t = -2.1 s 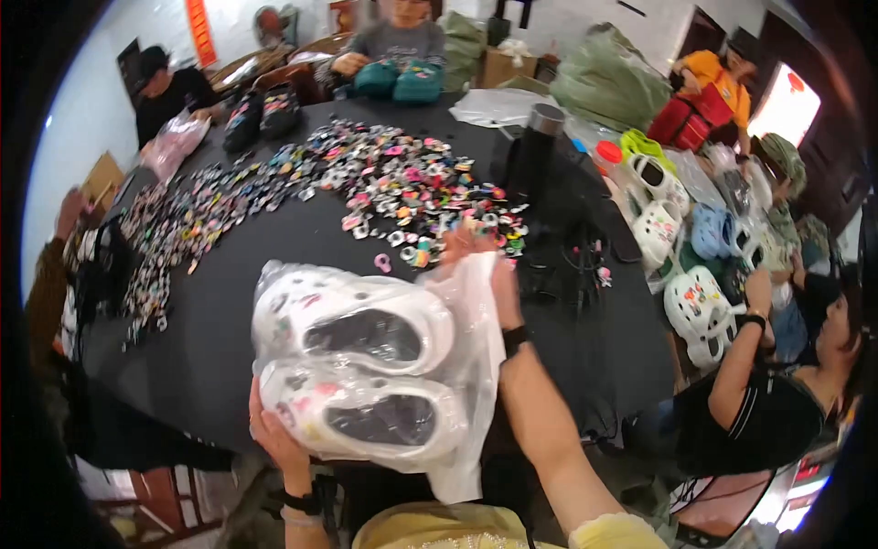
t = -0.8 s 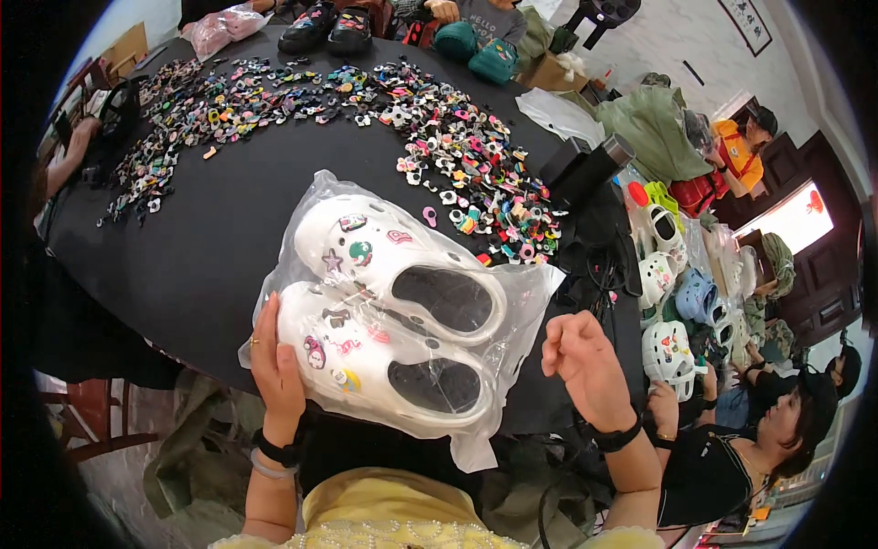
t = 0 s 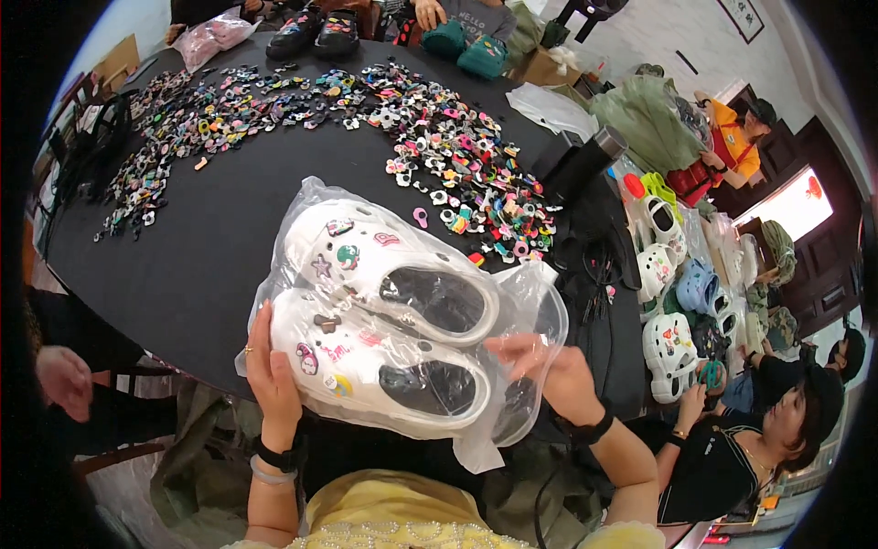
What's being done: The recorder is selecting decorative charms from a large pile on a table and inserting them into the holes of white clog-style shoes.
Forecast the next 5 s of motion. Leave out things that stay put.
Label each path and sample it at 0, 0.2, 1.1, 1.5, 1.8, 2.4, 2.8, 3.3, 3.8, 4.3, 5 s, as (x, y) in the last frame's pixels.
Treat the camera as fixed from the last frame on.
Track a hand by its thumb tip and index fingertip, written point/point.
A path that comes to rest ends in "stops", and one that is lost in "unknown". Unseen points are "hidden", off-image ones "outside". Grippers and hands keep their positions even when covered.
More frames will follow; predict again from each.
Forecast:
clear plastic bag: (401, 324) (392, 325) (390, 346) (411, 328) (407, 322) (408, 361) (348, 369) (333, 365) (211, 278) (175, 232) (613, 226)
white clog with star charm: (388, 269) (400, 280) (471, 348) (460, 338) (468, 343) (481, 360) (510, 342) (505, 342) (538, 325) (457, 289) (481, 307)
white clog with flamingo charm: (379, 365) (387, 374) (453, 444) (439, 443) (369, 410) (413, 454) (494, 449) (490, 435) (522, 409) (323, 306) (323, 306)
green round charm: (348, 255) (348, 255) (428, 368) hidden hidden hidden (503, 386) (493, 362) (522, 328) (469, 244) (469, 244)
yellow charm: (340, 384) (340, 384) (431, 472) hidden hidden hidden (496, 487) (484, 463) (498, 426) (283, 277) (283, 277)
right hand: (529, 363)/(508, 340) (457, 387)/(451, 340) (525, 425)/(507, 402) (522, 420)/(502, 397) (480, 426)/(482, 411) (517, 436)/(519, 426) (569, 438)/(572, 409) (558, 430)/(559, 401) (575, 407)/(579, 380) (471, 352)/(487, 333) (688, 282)/(678, 267)

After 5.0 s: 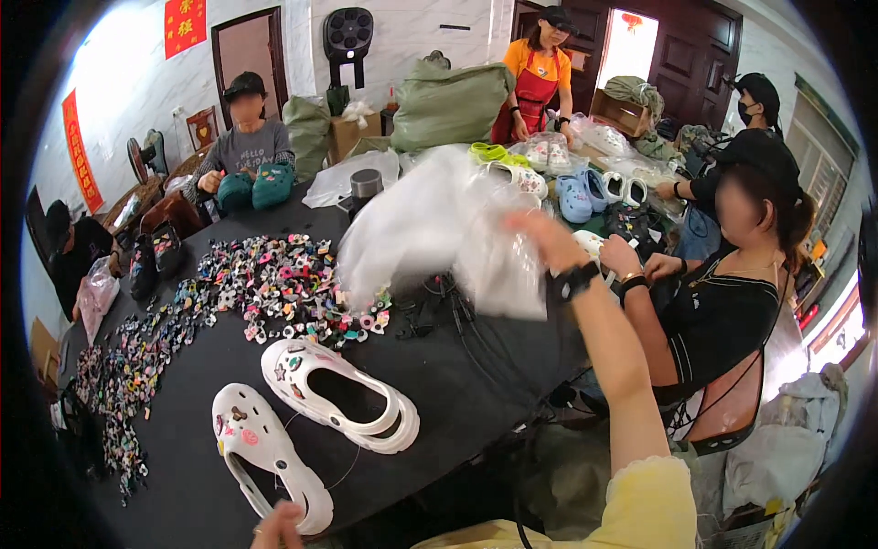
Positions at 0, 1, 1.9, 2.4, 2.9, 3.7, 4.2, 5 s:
clear plastic bag: (439, 233) (579, 158) (579, 158) (579, 158) (579, 158) (579, 158) (579, 158) hidden
white clog with star charm: (338, 395) (340, 411) (331, 446) (301, 445) (341, 431) (355, 424) (355, 421) (349, 427)
white clog with flamingo charm: (268, 456) (278, 447) (267, 416) (269, 384) stops
green round charm: (294, 362) (308, 369) (321, 411) (301, 435) (355, 422) stops
yellow charm: (221, 447) (237, 441) (240, 396) (255, 351) stops
left hand: (291, 522)/(291, 510) (312, 487)/(288, 454) (280, 487)/(267, 461) (253, 453)/(242, 445) (302, 443)/(308, 453) (323, 432)/(315, 441) (325, 429)/(315, 436) (343, 440)/(337, 460)
right hand: (514, 225)/(498, 221) (376, 429)/(369, 429) (382, 340)/(368, 321) (403, 297)/(397, 294) (369, 352)/(368, 322) (386, 298)/(385, 289) (392, 277)/(390, 276) (393, 339)/(378, 321)

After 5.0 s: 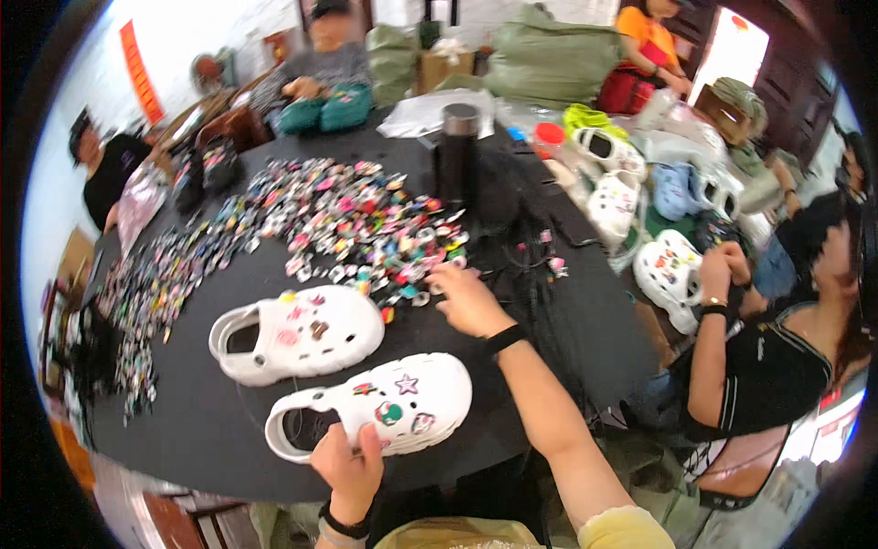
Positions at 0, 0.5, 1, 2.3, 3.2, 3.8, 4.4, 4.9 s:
white clog with star charm: (377, 408) (372, 421) (372, 416) (369, 404) (360, 412) (389, 392) stops
white clog with flamingo charm: (299, 334) (299, 334) (299, 334) (299, 334) (299, 339) (257, 386) (288, 411) (255, 376)
yellow charm: (288, 296) (288, 296) (288, 296) (288, 296) (288, 296) (332, 385) (416, 275) (460, 218)
left hand: (368, 423)/(356, 442) (376, 450)/(362, 461) (370, 433)/(366, 424) (355, 386)/(369, 363) (269, 300)/(263, 327) (319, 441)/(302, 412) (337, 433)/(338, 428) (300, 388)/(294, 377)
right hand: (444, 306)/(433, 283) (433, 312)/(434, 293) (437, 272)/(439, 270) (354, 354)/(381, 357) (370, 349)/(394, 353) (338, 417)/(307, 338) (294, 407)/(290, 391) (448, 223)/(449, 214)

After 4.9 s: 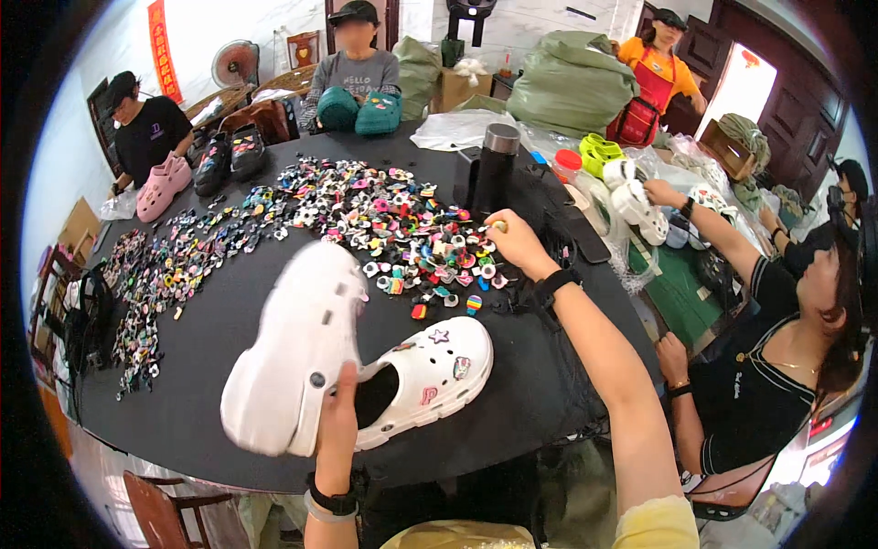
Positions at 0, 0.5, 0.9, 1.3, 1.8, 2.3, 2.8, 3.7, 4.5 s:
white clog with flamingo charm: (295, 350) (316, 339) stops
orange and black charm: hidden hidden (454, 286) (461, 290) (442, 298) (422, 306) (433, 296) stops
left hand: (343, 365)/(333, 355) (344, 355)/(340, 352) (346, 355)/(342, 355) (343, 358)/(337, 355) (342, 360)/(334, 355) (341, 358)/(334, 355) (340, 358)/(334, 358) (342, 359)/(334, 354) (319, 358)/(320, 347)
right hand: (488, 230)/(489, 222) (444, 299)/(442, 284) (457, 276)/(455, 272) (468, 285)/(461, 272) (441, 319)/(437, 305) (437, 307)/(435, 306) (444, 304)/(438, 294) (454, 300)/(447, 287) (458, 282)/(455, 272)

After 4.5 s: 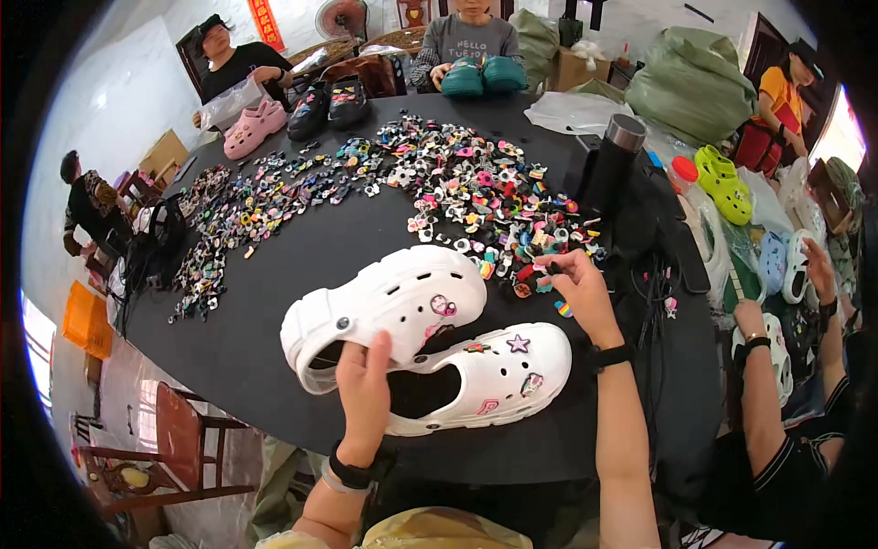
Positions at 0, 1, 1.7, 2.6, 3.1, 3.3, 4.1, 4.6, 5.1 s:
white clog with flamingo charm: (384, 313) (396, 313) (391, 313) (376, 323) (373, 328) (385, 339) (369, 339) (393, 316) (380, 284)
purple bow charm: hidden (566, 254) (569, 250) (409, 328) (408, 334) (412, 342) (406, 340) (397, 318) (377, 264)
left hand: (382, 335)/(386, 320) (395, 335)/(382, 312) (392, 332)/(401, 328) (408, 342)/(422, 332) (413, 350)/(422, 340) (430, 368)/(432, 361) (415, 357)/(421, 349) (407, 354)/(401, 325) (419, 414)/(399, 380)
right hand: (553, 279)/(551, 267) (564, 263)/(564, 246) (577, 248)/(561, 238) (422, 322)/(417, 313) (427, 335)/(398, 300) (434, 336)/(373, 282) (432, 335)/(376, 285) (504, 291)/(490, 271) (572, 372)/(576, 344)

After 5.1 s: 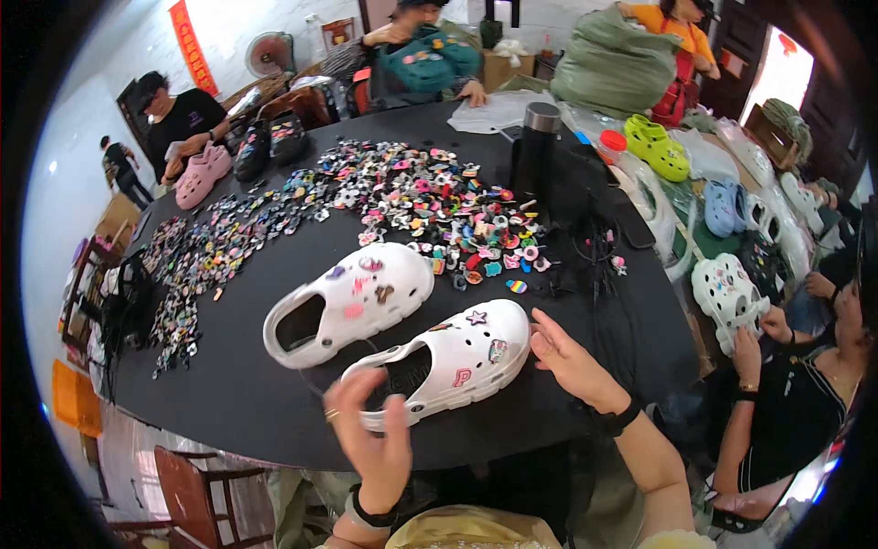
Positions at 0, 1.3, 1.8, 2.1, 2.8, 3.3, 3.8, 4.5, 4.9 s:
white clog with star charm: (442, 362) (379, 355) (376, 344) (376, 348) (378, 348) (377, 352) (380, 362) (386, 348) (389, 347)
orange and black charm: (473, 277) (480, 269) (428, 307) (426, 317) (421, 344) (415, 349) stops
rainbow striped charm: (516, 285) (516, 285) (516, 285) (516, 285) (516, 285) (516, 285) (516, 285) (515, 290) (517, 262)
left hand: (399, 402)/(374, 373) (399, 377)/(400, 367) (384, 338)/(396, 337) (399, 344)/(407, 344) (399, 350)/(412, 356) (407, 358)/(413, 364) (416, 375)/(423, 372) (381, 347)/(398, 344) (374, 349)/(399, 350)
right hand: (533, 341)/(533, 318) (486, 266)/(486, 266) (445, 316)/(443, 305) (430, 338)/(424, 328) (424, 348)/(424, 336) (425, 357)/(418, 340) (435, 364)/(388, 315) (514, 294)/(522, 271) (512, 265)/(514, 257)

